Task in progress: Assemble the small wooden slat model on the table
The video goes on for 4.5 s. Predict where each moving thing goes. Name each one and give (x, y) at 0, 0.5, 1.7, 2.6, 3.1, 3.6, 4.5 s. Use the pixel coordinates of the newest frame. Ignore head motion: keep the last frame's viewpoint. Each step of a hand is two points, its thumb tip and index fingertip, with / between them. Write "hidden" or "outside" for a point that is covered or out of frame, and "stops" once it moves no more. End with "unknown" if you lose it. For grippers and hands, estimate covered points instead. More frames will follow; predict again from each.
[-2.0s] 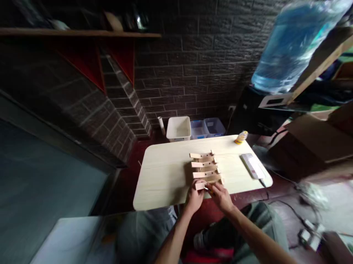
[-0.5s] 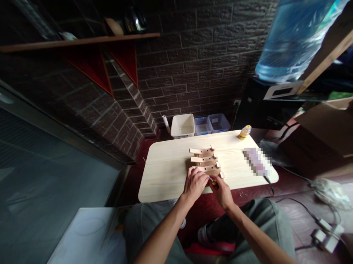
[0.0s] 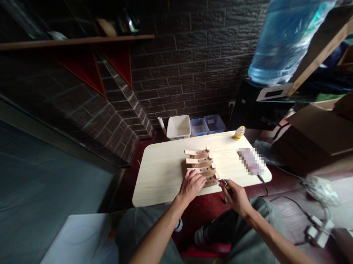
small yellow and black screwdriver: (226, 186) (221, 177) (203, 173) hidden hidden hidden hidden
right hand: (223, 186)/(220, 186) (222, 179)/(220, 178) (208, 175)/(204, 177) (204, 176)/(203, 177) (203, 177)/(202, 175) (203, 177)/(201, 176) (203, 178)/(202, 178)

